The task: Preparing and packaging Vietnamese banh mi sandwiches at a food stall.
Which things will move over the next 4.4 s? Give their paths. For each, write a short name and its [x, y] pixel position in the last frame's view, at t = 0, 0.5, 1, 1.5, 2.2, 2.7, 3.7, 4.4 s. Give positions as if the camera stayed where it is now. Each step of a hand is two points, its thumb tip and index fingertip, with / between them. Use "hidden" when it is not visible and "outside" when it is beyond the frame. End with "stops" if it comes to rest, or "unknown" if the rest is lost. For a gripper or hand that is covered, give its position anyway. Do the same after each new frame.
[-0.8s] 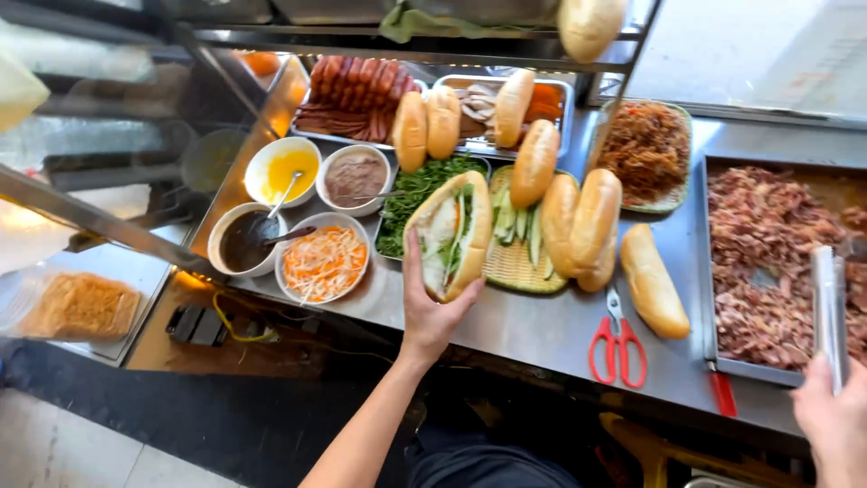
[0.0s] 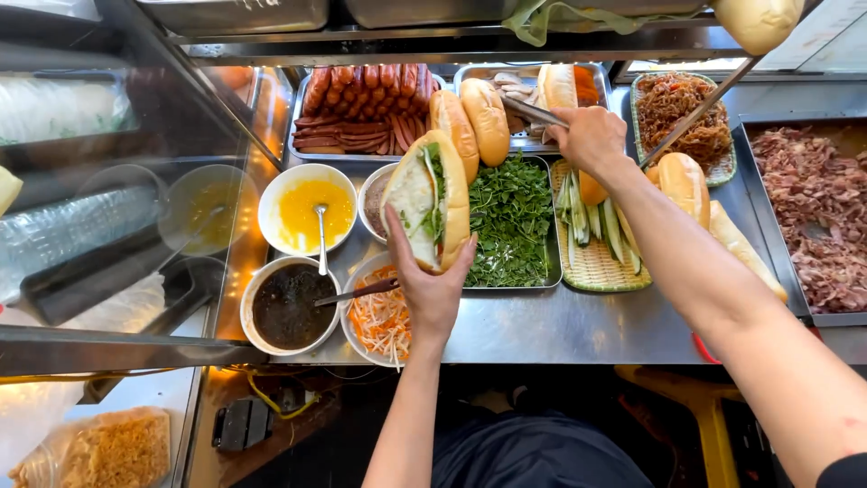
split baguette sandwich: [428, 201] [493, 175] [483, 183] [485, 182] [488, 171] [465, 178] [446, 165] [321, 206]
metal tongs: [545, 115] [583, 135] [620, 98] [620, 79] [621, 120] [555, 125] [543, 196] [425, 133]
whole baguette roll: [557, 91] [557, 91] [560, 90] [534, 84] stops
pale pork slice: hidden [495, 144] [481, 157] [484, 156] [489, 146] [461, 152] [431, 140] [297, 182]
orange-edged meat slice: hidden hidden hidden hidden [542, 110] [470, 189] [451, 164] [326, 202]
brown meat slice: hidden hidden hidden hidden hidden hidden [458, 186] [343, 226]
left hand: [473, 242]/[381, 202] [532, 210]/[455, 170] [528, 224]/[443, 190] [520, 224]/[450, 185] [522, 209]/[454, 169] [506, 212]/[427, 180] [491, 199]/[410, 176] [380, 228]/[282, 223]
right hand: [555, 125]/[553, 109] [598, 165]/[593, 142] [625, 125]/[626, 107] [623, 104]/[628, 85] [651, 153]/[646, 133] [563, 149]/[557, 133] [579, 221]/[567, 201] [454, 153]/[450, 131]

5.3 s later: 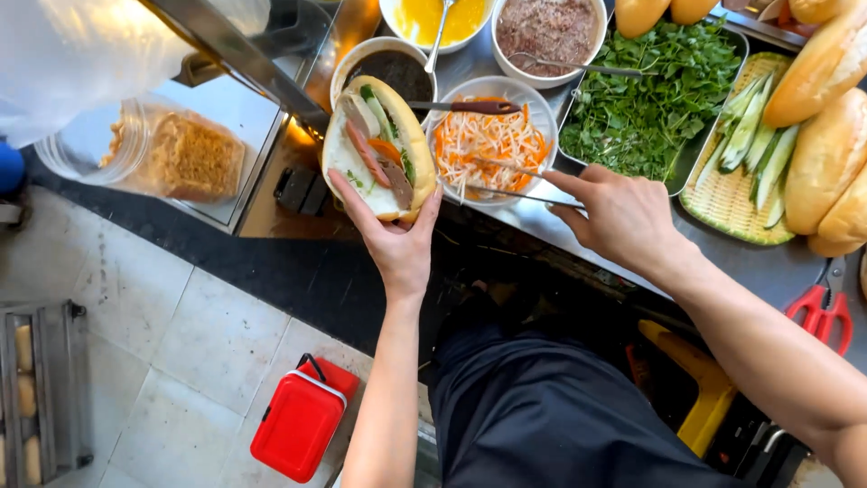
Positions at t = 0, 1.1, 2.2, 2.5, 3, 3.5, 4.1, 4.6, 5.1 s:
split baguette sandwich: [378, 149] [472, 149] [667, 201] [570, 201] [386, 214] [342, 188] [337, 146] [329, 123] [362, 188]
metal tongs: [531, 186] [575, 232] [684, 97] [729, 134] [693, 147] stops
sauce ladle with brown handle: [450, 106] [450, 106] [450, 106] [450, 106] [479, 81] [490, 59] [536, 105] [552, 169] [463, 141]
red sausage strip: [367, 155] [456, 127] [653, 187] [556, 194] [368, 212] [327, 182] [318, 151] [307, 118] [344, 184]
bunch of shredded carrot and daikon: hidden [471, 168] [671, 209] [577, 207] [392, 211] [348, 189] [339, 148] [339, 139] [366, 196]
left hand: [436, 196]/[334, 171] [513, 212]/[426, 150] [664, 206]/[626, 161] [525, 203]/[540, 177] [394, 275]/[375, 213] [339, 246]/[336, 179] [327, 205]/[321, 124] [325, 197]/[318, 120] [314, 208]/[356, 178]
right hand: [560, 212]/[552, 176] [580, 287]/[590, 235] [724, 175]/[680, 169] [733, 177]/[756, 161] [483, 83]/[491, 70] [502, 50]/[498, 49] [596, 143]/[594, 119] [621, 277]/[624, 236] [456, 184]/[461, 165]

